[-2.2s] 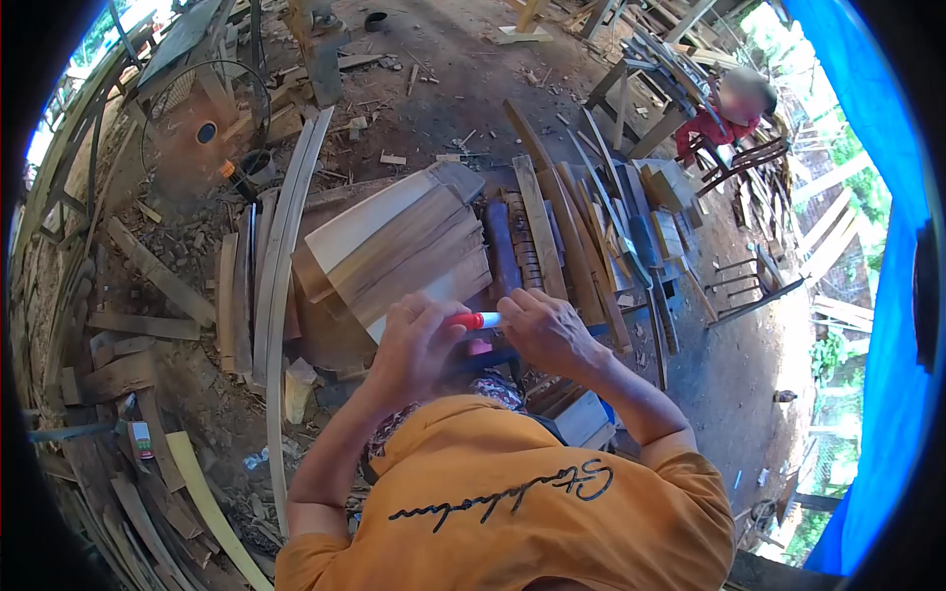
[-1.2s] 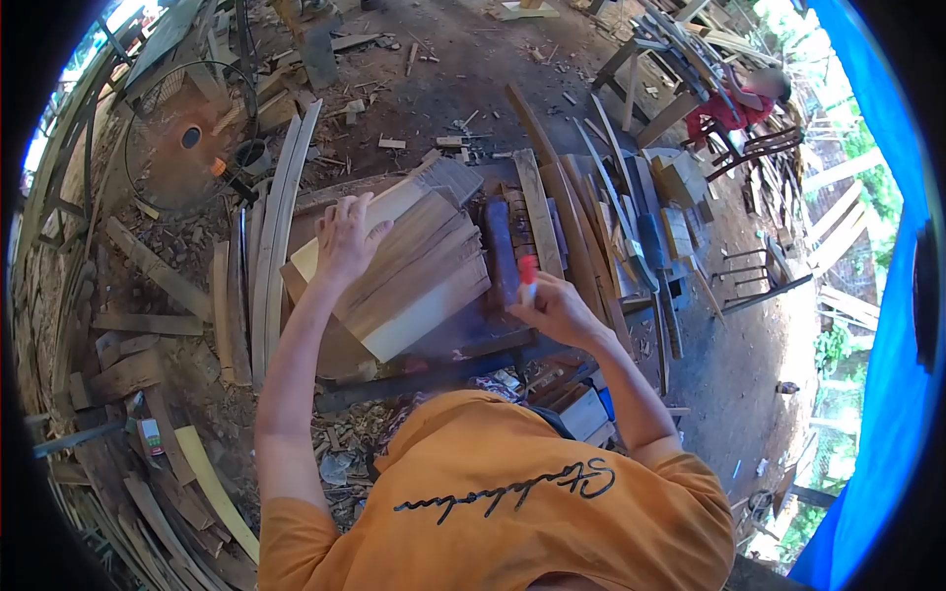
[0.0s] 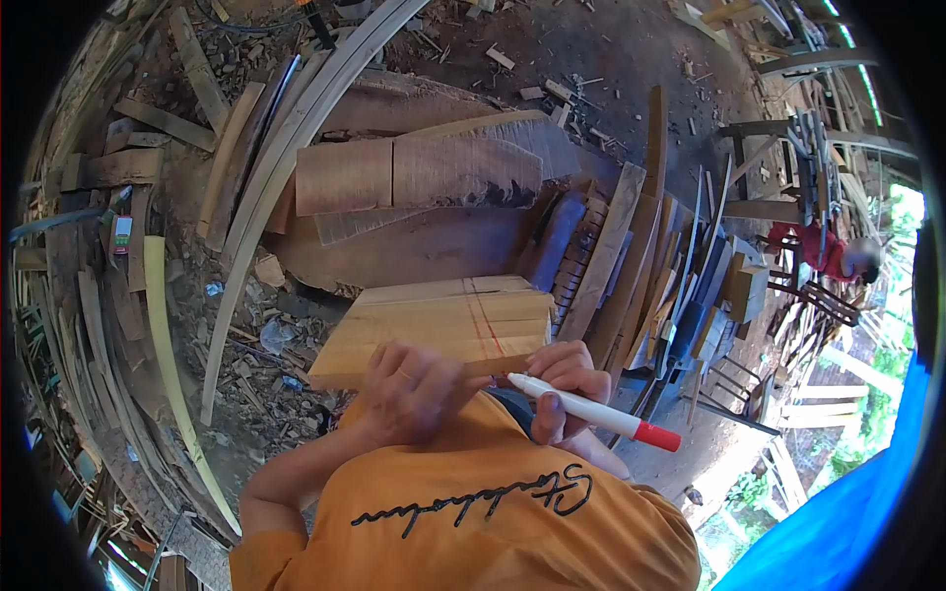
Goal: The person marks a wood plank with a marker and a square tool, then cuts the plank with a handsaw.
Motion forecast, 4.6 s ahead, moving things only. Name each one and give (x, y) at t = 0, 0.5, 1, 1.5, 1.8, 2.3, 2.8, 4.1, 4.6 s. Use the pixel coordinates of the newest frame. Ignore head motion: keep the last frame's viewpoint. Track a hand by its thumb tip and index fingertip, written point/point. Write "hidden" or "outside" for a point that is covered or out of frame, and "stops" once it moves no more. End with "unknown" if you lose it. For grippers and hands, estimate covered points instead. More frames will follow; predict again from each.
white marker with red cap: (594, 412) (567, 416) (560, 411) (560, 412) (568, 405) (578, 399) (582, 350) (569, 306) (630, 433)
wide striped wood plank: (436, 331) (438, 330) (435, 333) (433, 335) (428, 333) (433, 328) (440, 237) (444, 245) (459, 407)
left hand: (479, 379)/(456, 368) (481, 364)/(460, 356) (479, 356)/(461, 349) (478, 355)/(460, 348) (478, 352)/(461, 347) (476, 340)/(459, 333) (444, 169)/(440, 155) (377, 300)/(366, 272) (395, 426)/(396, 386)
right hand: (545, 395)/(559, 379) (515, 376)/(538, 371) (512, 368)/(530, 362) (514, 367)/(528, 365) (513, 364)/(535, 361) (524, 366)/(543, 358) (569, 317)/(574, 300) (561, 277)/(574, 283) (602, 416)/(623, 413)

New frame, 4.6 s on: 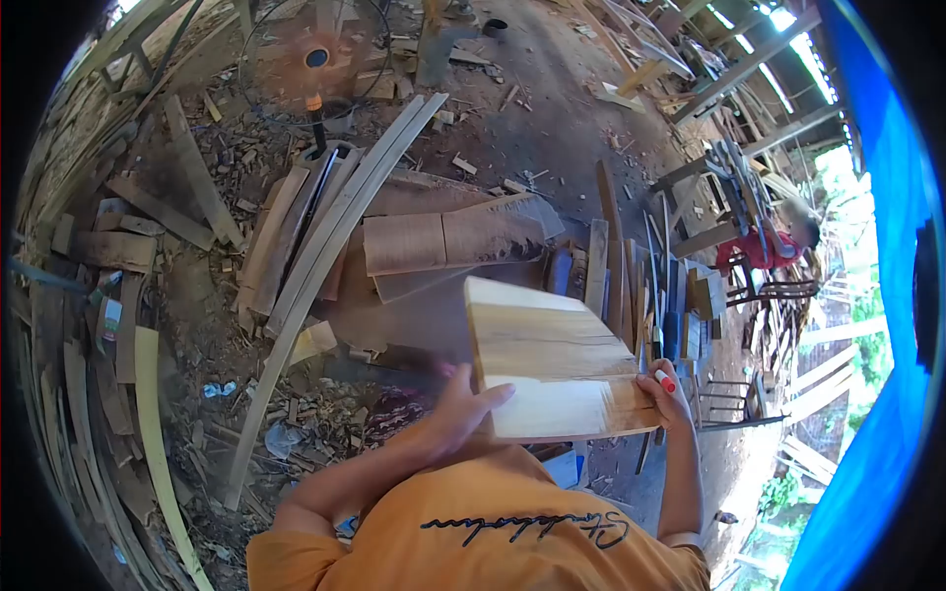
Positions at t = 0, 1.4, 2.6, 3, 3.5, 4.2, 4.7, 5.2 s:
white marker with red cap: (664, 380) (647, 305) (595, 317) (599, 315) (629, 325) (604, 365) (672, 409) (577, 297)
wide striped wood plank: (554, 362) (502, 299) (473, 310) (474, 310) (488, 309) (482, 367) (531, 371) (447, 257)
left hand: (514, 386)/(497, 369) (540, 295)/(529, 283) (534, 298)/(525, 289) (534, 297)/(525, 290) (518, 316)/(509, 298) (418, 358)/(426, 364) (472, 342)/(464, 339) (396, 244)/(372, 243)
right hand: (639, 375)/(652, 369) (642, 283)/(620, 282) (563, 297)/(571, 303) (572, 290)/(576, 300) (603, 294)/(597, 296) (579, 349)/(594, 342) (643, 389)/(661, 379) (549, 275)/(564, 270)

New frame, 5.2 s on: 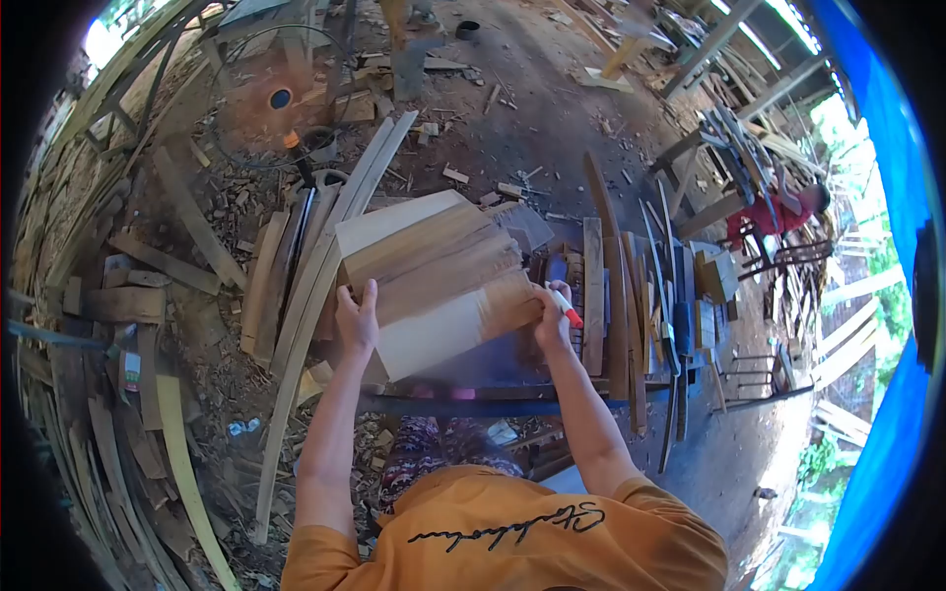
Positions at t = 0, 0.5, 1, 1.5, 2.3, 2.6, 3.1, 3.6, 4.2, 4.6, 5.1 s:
white marker with red cap: (568, 310) (555, 320) (638, 384) (652, 386) (674, 383) (683, 389) (689, 363) (621, 330) (542, 327) (530, 340) (506, 324)
straight narrow wooden strip: hidden hidden hidden hidden hidden hidden hidden (304, 250) (295, 266) (304, 266) (353, 191)
left hand: (373, 283)/(352, 283) (362, 281)/(339, 273) (358, 276)/(335, 273) (365, 272)/(337, 270) (381, 304)/(358, 291) (403, 301)/(378, 289) (322, 335)/(304, 332) (308, 299)/(296, 290) (301, 275)/(293, 276) (308, 275)/(298, 273) (354, 188)/(351, 181)
right hand: (535, 291)/(551, 283) (539, 297)/(549, 298) (640, 378)/(645, 379) (651, 395)/(658, 392) (671, 393)/(683, 386) (682, 395)/(688, 391) (684, 362)/(687, 363) (618, 331)/(621, 325) (541, 332)/(541, 324) (530, 341)/(530, 336) (499, 327)/(502, 322)

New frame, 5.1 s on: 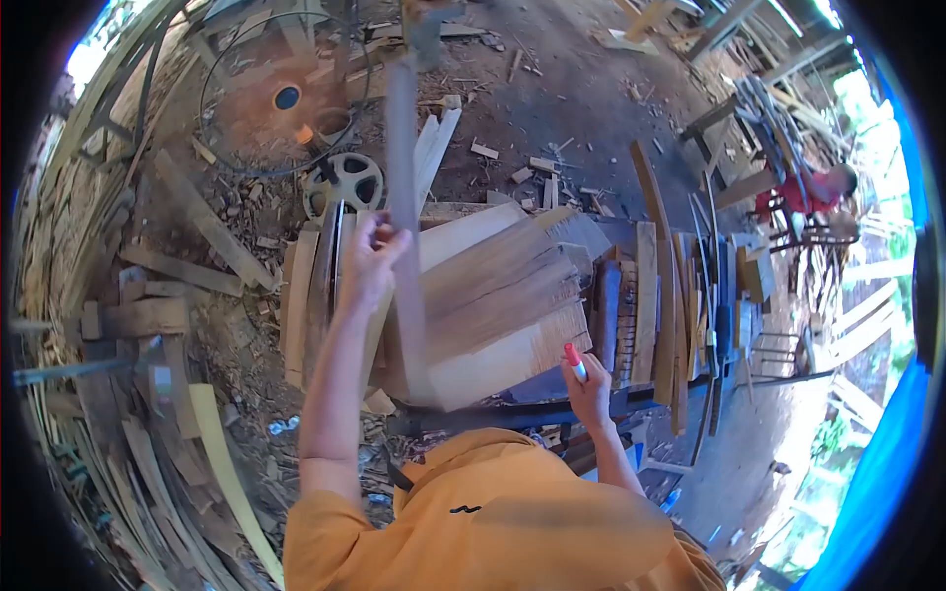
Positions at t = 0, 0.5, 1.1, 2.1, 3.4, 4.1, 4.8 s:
white marker with red cap: (575, 362) (533, 354) (552, 367) (538, 380) (547, 373) (565, 406) (560, 416)
straight narrow wooden strip: (406, 236) (491, 242) (523, 254) (479, 249) (486, 246) (551, 310) (538, 340)
left hand: (407, 233)/(400, 220) (502, 270)/(491, 266) (463, 233)/(446, 218) (491, 253)/(481, 219) (501, 262)/(490, 224) (507, 264)/(501, 229) (495, 260)/(491, 225)
right hand: (568, 366)/(570, 360) (527, 368)/(545, 344) (538, 375)/(558, 353) (522, 388)/(545, 356) (529, 389)/(553, 355) (556, 417)/(582, 395) (555, 427)/(578, 410)

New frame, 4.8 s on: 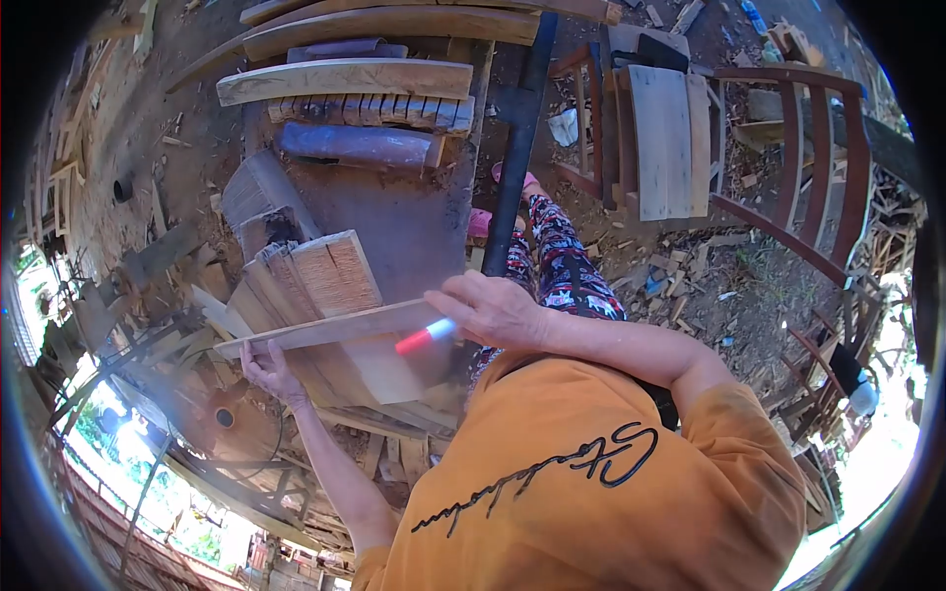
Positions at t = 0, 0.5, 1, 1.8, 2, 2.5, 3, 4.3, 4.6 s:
white marker with red cap: (427, 335) (431, 338) (430, 333) (387, 213) (301, 267) (237, 338) (251, 344) (266, 330) (286, 320)
straight narrow wooden strip: (333, 328) (333, 329) (328, 331) (307, 342) (298, 346) (276, 358) (263, 349) (284, 334) (295, 331)
left hand: (272, 341)/(245, 342) (272, 341)/(244, 341) (272, 341)/(245, 342) (304, 341)/(257, 356) (307, 343)/(257, 358) (300, 351)/(255, 363) (300, 350)/(268, 350) (297, 348)/(274, 343) (299, 345)/(281, 342)
right hand: (456, 325)/(432, 297) (464, 333)/(434, 300) (459, 328)/(436, 300) (372, 265)/(373, 236) (283, 288)/(296, 265) (236, 352)/(232, 336) (265, 353)/(251, 351) (289, 350)/(268, 350) (307, 344)/(288, 334)

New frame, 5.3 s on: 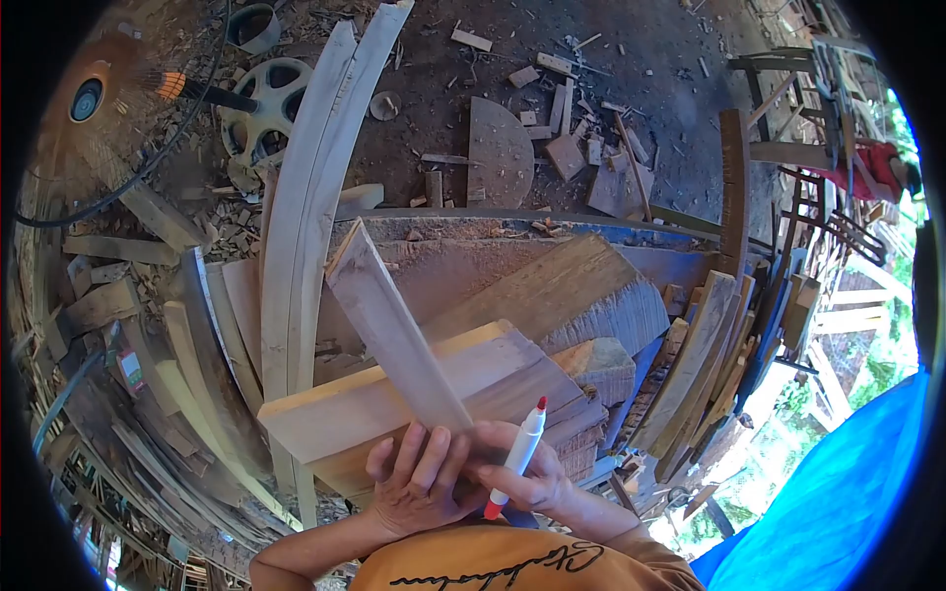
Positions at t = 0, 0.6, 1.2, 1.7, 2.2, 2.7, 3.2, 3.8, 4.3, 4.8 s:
white marker with red cap: (516, 457) (518, 452) (552, 465) (652, 499) (609, 509) (629, 523) (585, 462) (536, 460) (540, 438) (547, 444)
straight narrow wooden strip: (436, 402) (443, 407) (478, 471) (493, 486) (487, 472) (481, 459) (495, 490) (487, 493) (484, 488) (480, 482)
left hand: (483, 481)/(458, 440) (482, 482)/(458, 439) (498, 495)/(465, 458) (497, 483)/(481, 461) unknown
right hand: (474, 471)/(480, 469) (476, 474)/(481, 466) (510, 473)/(532, 457) (657, 499)/(652, 482) (612, 508)/(609, 497) (635, 524)/(628, 511) (569, 476)/(560, 453) (517, 463)/(523, 440) (520, 439)/(515, 418) (524, 445)/(522, 426)

